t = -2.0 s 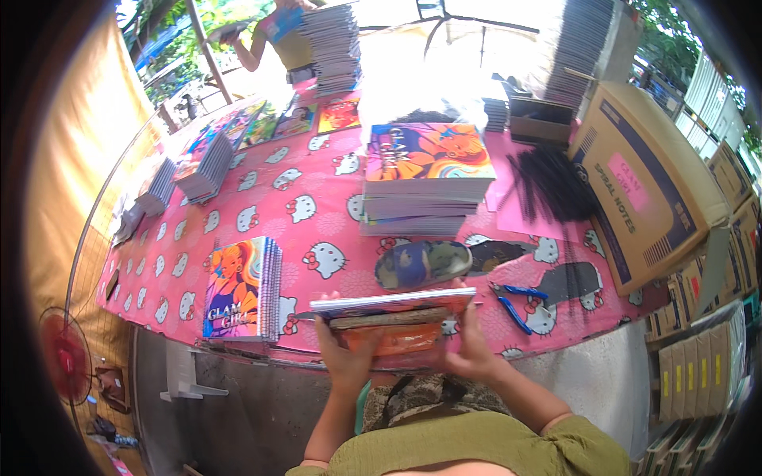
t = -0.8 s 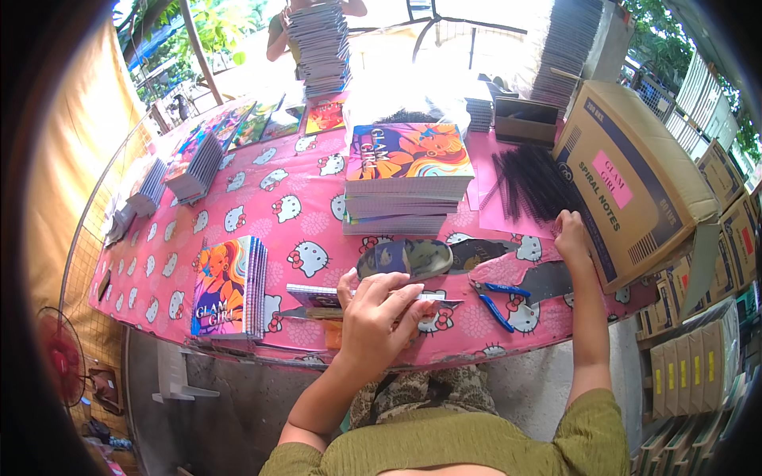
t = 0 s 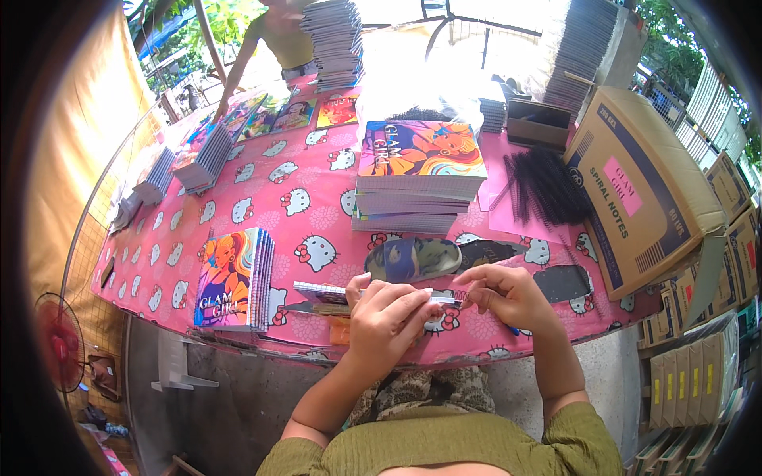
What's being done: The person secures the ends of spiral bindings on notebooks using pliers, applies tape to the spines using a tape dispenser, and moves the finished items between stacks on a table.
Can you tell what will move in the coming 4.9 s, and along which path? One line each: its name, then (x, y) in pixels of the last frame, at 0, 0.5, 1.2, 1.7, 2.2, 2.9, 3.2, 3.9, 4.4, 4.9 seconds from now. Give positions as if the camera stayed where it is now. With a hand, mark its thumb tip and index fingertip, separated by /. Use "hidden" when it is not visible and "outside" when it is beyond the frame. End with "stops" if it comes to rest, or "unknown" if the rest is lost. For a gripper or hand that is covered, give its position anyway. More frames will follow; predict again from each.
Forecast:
Glam Girl notebook: (379, 296) (376, 297) (372, 302) (383, 295) (379, 297) (385, 294) (386, 293) (369, 294) (363, 294) (371, 299)
camouflage slide slipper: (413, 258) (413, 258) (472, 237) (498, 244) (438, 246) (349, 243) (318, 279) stops
black spiral coil: (488, 297) (479, 299) (482, 309) (452, 292) (434, 291) (404, 285) (386, 284) (364, 285) (356, 287) (358, 289)
left hand: (432, 307)/(424, 297) (427, 309)/(420, 293) (433, 313)/(411, 299) (392, 304)/(370, 278) (369, 298)/(339, 281) (330, 293)/(315, 269) (339, 291)/(328, 279) (349, 292)/(332, 273) (341, 297)/(330, 277) (335, 298)/(327, 279)
right hand: (468, 302)/(458, 292) (455, 304)/(457, 289) (471, 269)/(456, 248) (453, 272)/(447, 251) (417, 273)/(412, 250) (384, 259)/(375, 237) (454, 246)/(454, 212) (360, 325)/(369, 280) (347, 325)/(363, 287) (340, 320)/(339, 283)

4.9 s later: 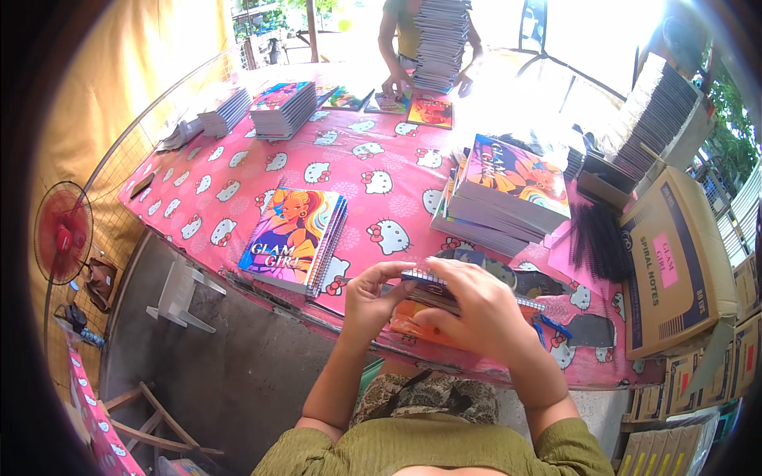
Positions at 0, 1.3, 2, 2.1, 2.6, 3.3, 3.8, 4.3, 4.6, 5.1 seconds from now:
Glam Girl notebook: (452, 294) (408, 257) (426, 283) (429, 281) (279, 218) (295, 233) stops
Glam Girl notebook: (517, 174) (517, 174) (517, 174) (517, 174) (517, 174) (506, 174) (503, 268) (457, 296) (456, 291) (450, 292)
blue-handled pliers: (549, 327) (541, 326) (481, 365) (479, 370) (540, 334) (543, 343) stops
black spiral coil: (441, 282) (425, 249) (475, 294) (477, 292) (289, 207) (323, 242) stops
left hand: (414, 284)/(411, 264) (406, 315)/(389, 303) (446, 342)/(454, 333) (442, 338)/(451, 334) (226, 151)/(220, 129) (312, 189)/(296, 153) (430, 261)/(428, 243) (427, 296)/(381, 248) (415, 281)/(370, 232) (506, 316)/(506, 289)
right hand: (428, 305)/(439, 271) (535, 336)/(555, 316) (473, 378)/(476, 352) (483, 370)/(464, 363) (541, 341)/(551, 326) (548, 199)/(557, 204) (519, 306)/(528, 291) (469, 344)/(494, 299) (578, 295)/(588, 284) (529, 327)/(537, 306)

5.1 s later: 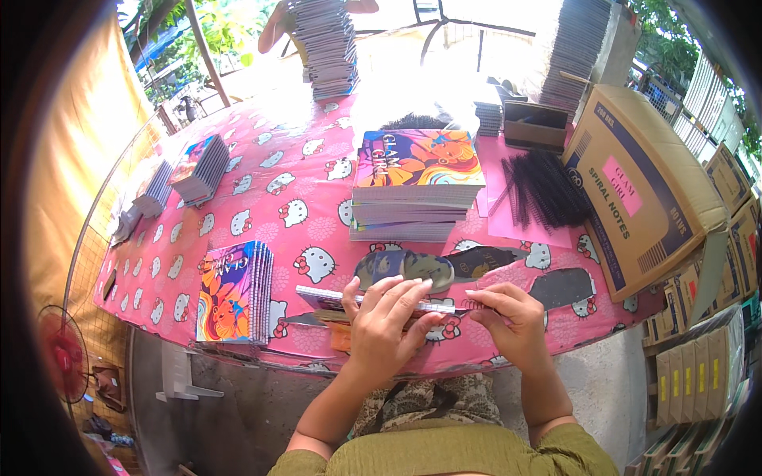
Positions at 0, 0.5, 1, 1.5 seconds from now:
camouflage slide slipper: (405, 270) (405, 270) (401, 269) (518, 272)
black spiral coil: (488, 307) (482, 313) (483, 329) (500, 317)
left hand: (436, 315)/(426, 287) (436, 315)/(427, 300) (433, 327)/(428, 311) (432, 322)/(418, 312)
right hand: (471, 317)/(471, 293) (460, 317)/(462, 300) (430, 284)/(429, 267) (492, 289)/(489, 274)

